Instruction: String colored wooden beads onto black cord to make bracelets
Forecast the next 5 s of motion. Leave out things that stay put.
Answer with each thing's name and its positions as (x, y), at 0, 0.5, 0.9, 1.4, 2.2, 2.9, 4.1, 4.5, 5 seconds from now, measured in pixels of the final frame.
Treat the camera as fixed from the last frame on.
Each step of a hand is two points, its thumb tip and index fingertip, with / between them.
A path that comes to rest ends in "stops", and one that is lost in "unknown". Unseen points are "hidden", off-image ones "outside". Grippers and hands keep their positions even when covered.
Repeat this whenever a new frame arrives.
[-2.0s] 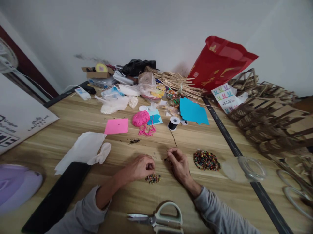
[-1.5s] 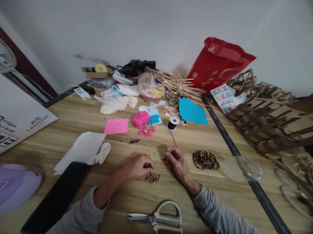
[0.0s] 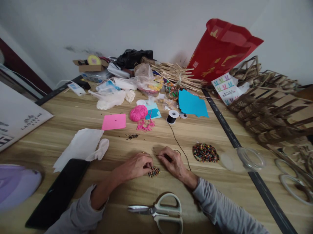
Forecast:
small wooden bead: hidden hidden (152, 166) (154, 155) (154, 155) (155, 156) stops
left hand: (149, 168)/(151, 171) (152, 169)/(152, 172) (151, 166)/(152, 168) (155, 156)/(154, 155) (154, 157)/(154, 156) (154, 157)/(154, 156) (154, 157)/(154, 157) (155, 158)/(155, 157) (155, 160)/(155, 158)

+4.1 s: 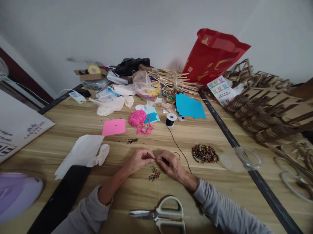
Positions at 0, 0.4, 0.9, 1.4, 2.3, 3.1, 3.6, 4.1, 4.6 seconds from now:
small wooden bead: hidden hidden hidden hidden hidden hidden (152, 167) (153, 158) (154, 158)
left hand: (154, 161)/(154, 160) (155, 161)/(155, 161) (155, 163)/(155, 162) (155, 162)/(154, 163) (154, 160)/(153, 161) (151, 163)/(152, 164) (150, 167)/(152, 170) (153, 160)/(153, 159) (154, 161)/(154, 160)

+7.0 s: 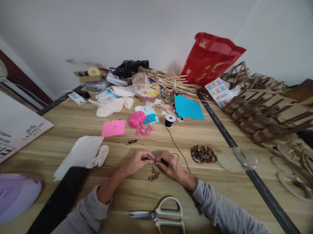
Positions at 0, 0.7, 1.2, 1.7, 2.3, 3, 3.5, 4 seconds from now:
left hand: (154, 163)/(155, 161) (154, 164)/(154, 163) (154, 163)/(153, 162) (154, 162)/(152, 162) (154, 160)/(152, 161) (154, 159)/(152, 160) (154, 161)/(153, 163) (160, 181)/(161, 174)

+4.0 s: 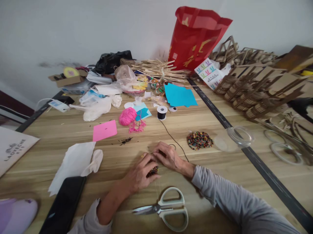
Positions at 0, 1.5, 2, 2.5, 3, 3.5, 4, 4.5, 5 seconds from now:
small wooden bead: hidden hidden hidden (145, 172) (147, 152) (149, 154) stops
left hand: (158, 175)/(159, 169) (151, 158)/(152, 160) (148, 170)/(147, 170) (144, 171)/(145, 174) (148, 154)/(147, 153) (151, 157)/(149, 154) stops

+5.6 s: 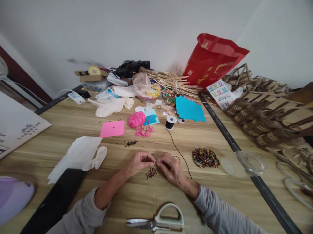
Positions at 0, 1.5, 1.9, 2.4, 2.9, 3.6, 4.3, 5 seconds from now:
small wooden bead: hidden hidden hidden hidden hidden hidden (151, 174) (154, 161)
left hand: (156, 166)/(155, 163) (156, 165)/(153, 164) (155, 162)/(152, 162) (155, 164)/(153, 164) (155, 167)/(154, 165) (146, 180)/(149, 183) (152, 176)/(151, 176) (156, 164)/(154, 160)
right hand: (158, 163)/(158, 167) (160, 164)/(159, 164) (163, 167)/(159, 161) (157, 166)/(156, 166) (158, 164)/(158, 167) (159, 162)/(159, 165) (161, 157)/(160, 158) (159, 161)/(159, 165)

